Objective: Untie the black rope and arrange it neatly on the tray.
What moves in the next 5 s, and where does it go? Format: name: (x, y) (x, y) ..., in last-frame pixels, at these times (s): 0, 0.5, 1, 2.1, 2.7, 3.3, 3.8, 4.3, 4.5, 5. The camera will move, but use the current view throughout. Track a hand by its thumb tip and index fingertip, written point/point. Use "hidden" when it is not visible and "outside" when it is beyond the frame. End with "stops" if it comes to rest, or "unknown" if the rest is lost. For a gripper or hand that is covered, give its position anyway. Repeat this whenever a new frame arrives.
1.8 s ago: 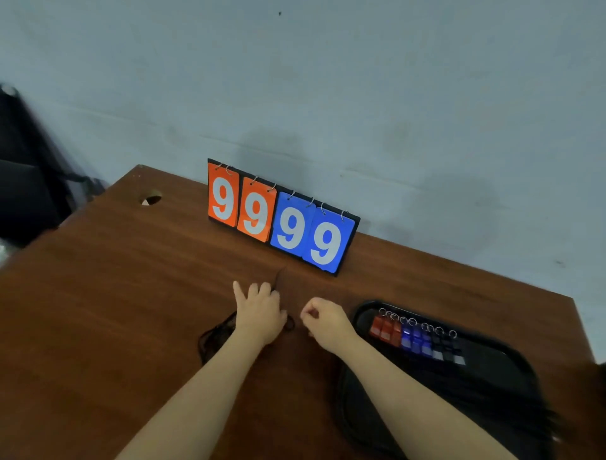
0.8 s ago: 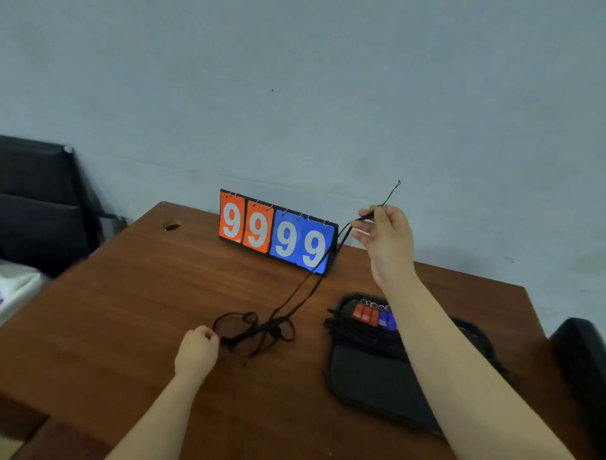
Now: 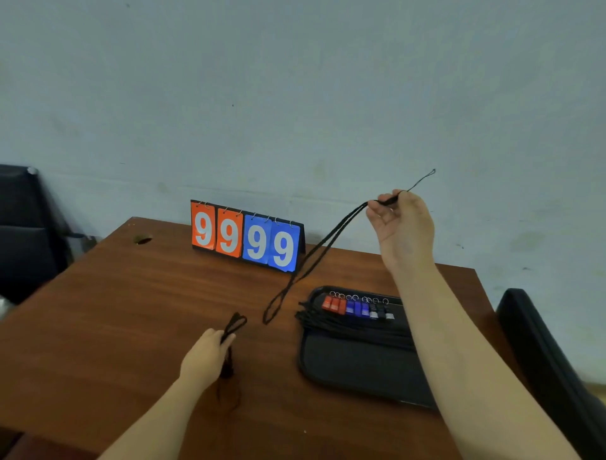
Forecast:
black rope lanyard: (320, 248) (332, 266) (340, 289) (377, 343) (377, 346) hidden hidden hidden hidden hidden
black rope lanyard: (227, 360) (206, 353) (206, 353) (206, 353) (206, 353) (206, 353) (206, 353) (207, 354) (210, 355) (221, 304)
black rope lanyard: (227, 366) (212, 354) stops
left hand: (229, 332)/(226, 347) (304, 289)/(327, 314) (289, 274)/(299, 273) (299, 330)/(296, 332) (298, 325)/(292, 331) (267, 348)/(269, 349) (177, 386)/(171, 383) (193, 345)/(184, 329) (194, 340)/(195, 338) (177, 281)/(182, 278)
right hand: (398, 194)/(392, 192) (345, 210)/(342, 211) (425, 291)/(421, 289) (465, 361)/(465, 363) (471, 357)/(472, 365) (414, 341)/(414, 343) (283, 349)/(284, 351) (217, 393)/(202, 379) (227, 389)/(217, 376) (265, 334)/(268, 341)

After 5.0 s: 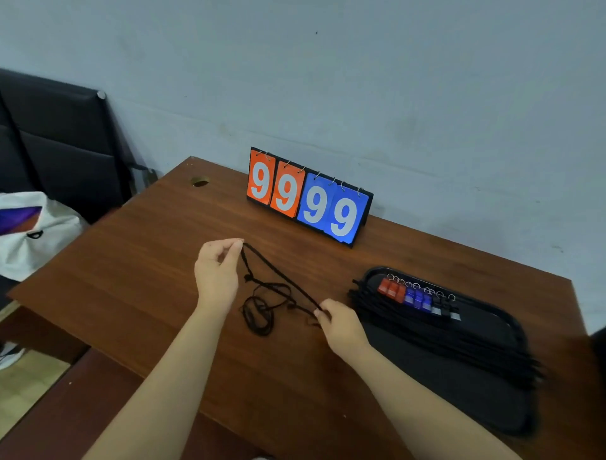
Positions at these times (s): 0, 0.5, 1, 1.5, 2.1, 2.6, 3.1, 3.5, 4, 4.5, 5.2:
black rope lanyard: (275, 270) (316, 251) (378, 238) (403, 284) (419, 316) (430, 326) (434, 363) (429, 357) (430, 347) hidden hidden
left hand: (235, 242)/(240, 238) (319, 224)/(328, 210) (369, 244)/(382, 259) (387, 228)/(410, 225) (401, 279)/(411, 282) (353, 281)/(367, 282) (343, 326)/(341, 326) (343, 320)/(340, 318) (344, 311)/(339, 311) (326, 314)/(330, 318) (242, 339)/(239, 335)
right hand: (316, 309)/(318, 318) (334, 226)/(327, 227) (444, 246)/(447, 226) (406, 316)/(394, 319) (444, 340)/(427, 313) (546, 367)/(537, 370) (557, 411)/(559, 408) (548, 405)/(549, 402) (545, 393)/(560, 392) (532, 374)/(533, 374) (362, 331)/(361, 333)

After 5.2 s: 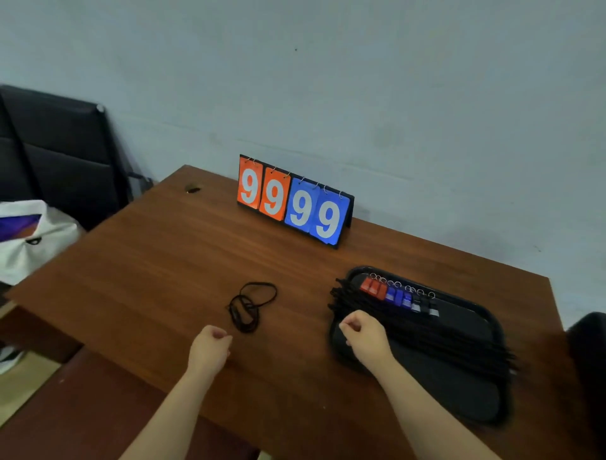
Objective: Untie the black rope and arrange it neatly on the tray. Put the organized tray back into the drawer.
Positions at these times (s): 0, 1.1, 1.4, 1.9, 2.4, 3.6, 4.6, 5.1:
black rope lanyard: (247, 307) (290, 302) (336, 272) (432, 306) (417, 348) (409, 351) hidden hidden
black tray with whistles and ropes: (421, 343) (421, 343) (421, 343) (421, 343) (421, 343) (421, 343) (419, 351) (381, 360)
left hand: (227, 334)/(225, 331) (287, 275)/(293, 276) (313, 286)/(318, 296) (329, 289)/(330, 302) (326, 311)/(329, 315) (312, 309)/(306, 316) (319, 340)/(317, 325) (277, 358)/(273, 339)
right hand: (342, 326)/(340, 327) (293, 263)/(288, 264) (409, 233)/(399, 231) (571, 315)/(564, 310) (543, 390)/(536, 384) (542, 402)/(542, 408) (510, 414)/(515, 414) (477, 412)/(483, 411)

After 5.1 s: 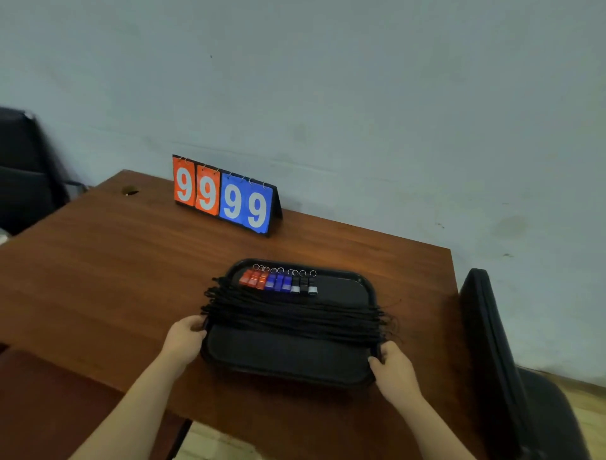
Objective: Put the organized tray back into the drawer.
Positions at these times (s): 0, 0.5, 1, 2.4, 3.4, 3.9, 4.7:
black tray with whistles and ropes: (292, 322) (167, 359) outside (45, 439) (53, 428) (53, 428) hidden
wooden sliding drawer: (71, 408) (71, 408) (71, 408) (71, 408) (28, 457) (67, 399) (90, 383)
left hand: (200, 332)/(199, 318) (61, 373)/(68, 354) outside outside outside (12, 387)/(35, 400) (114, 431)/(118, 446)
right hand: (373, 357)/(377, 355) (255, 398)/(260, 399) outside outside outside outside/(115, 436) (136, 431)/(156, 424)

